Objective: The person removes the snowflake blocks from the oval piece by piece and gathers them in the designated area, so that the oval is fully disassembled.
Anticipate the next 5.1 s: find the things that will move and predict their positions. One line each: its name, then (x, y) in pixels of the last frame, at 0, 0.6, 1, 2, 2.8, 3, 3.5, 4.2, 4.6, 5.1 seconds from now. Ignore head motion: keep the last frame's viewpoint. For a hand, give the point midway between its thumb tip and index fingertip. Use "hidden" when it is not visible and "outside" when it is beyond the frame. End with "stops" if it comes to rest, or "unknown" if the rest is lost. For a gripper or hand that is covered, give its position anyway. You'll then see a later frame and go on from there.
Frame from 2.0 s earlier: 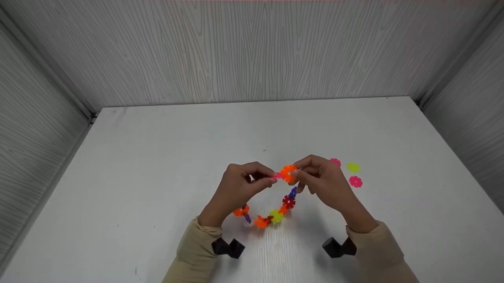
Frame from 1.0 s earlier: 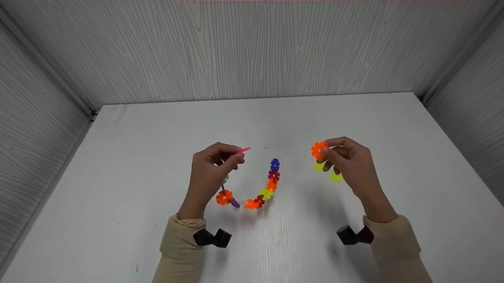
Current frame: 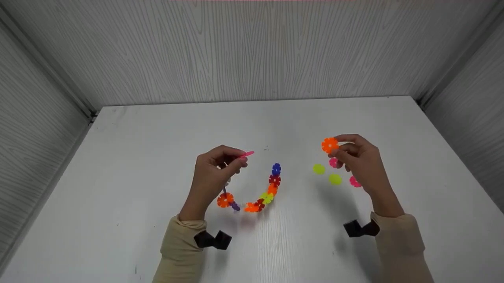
multicolored snowflake block chain: (250, 208) (250, 207) (250, 207) (250, 209) (249, 210) (251, 211) (251, 214) (258, 218) (264, 223) (271, 226)
orange snowflake block: (330, 145) (325, 161) (324, 170) (323, 183) (321, 183) (321, 183) (321, 183) hidden hidden hidden
pink snowflake block: (247, 154) (248, 153) (249, 154) (252, 157) (254, 157) (255, 157) (265, 164) (275, 171) (283, 175) (284, 175)
left hand: (243, 154) (244, 154) (245, 154) (248, 157) (249, 157) (250, 158) (258, 165) (267, 167) (273, 171) (274, 172)
right hand: (330, 141) (326, 155) (324, 163) (324, 177) (323, 168) (320, 164) (311, 158) (293, 166) (286, 175) (285, 176)

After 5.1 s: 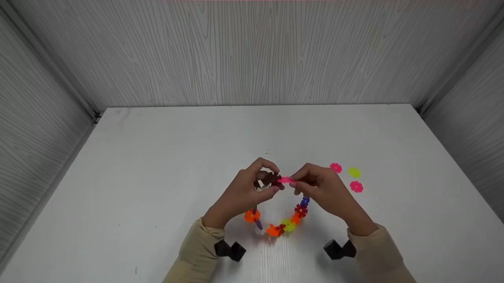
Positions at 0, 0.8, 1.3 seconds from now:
pink snowflake block: (286, 180) (293, 169) hidden
brown snowflake block: (273, 179) (280, 167) hidden
left hand: (276, 177) (273, 165) unknown
right hand: (287, 181) (293, 170) unknown

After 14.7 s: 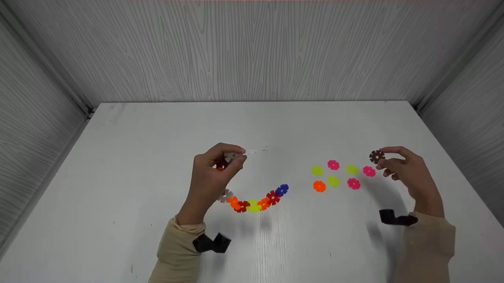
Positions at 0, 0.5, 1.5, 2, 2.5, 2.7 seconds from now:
brown snowflake block: (377, 157) (372, 174) (368, 183) stops
right hand: (376, 152) (370, 169) (367, 176) (370, 166) (366, 154) unknown

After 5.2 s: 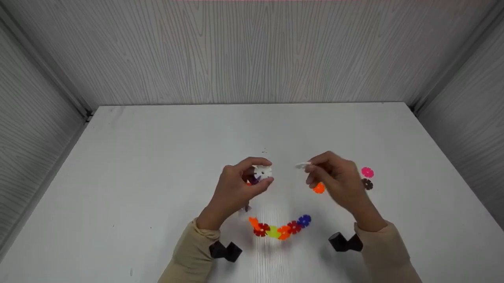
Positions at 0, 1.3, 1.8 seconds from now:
multicolored snowflake block chain: (254, 222) (245, 216) (246, 217)
white snowflake block: (303, 165) (356, 143) (355, 143)
left hand: (267, 169) (255, 162) (257, 163)
right hand: (306, 165) (357, 141) (354, 140)

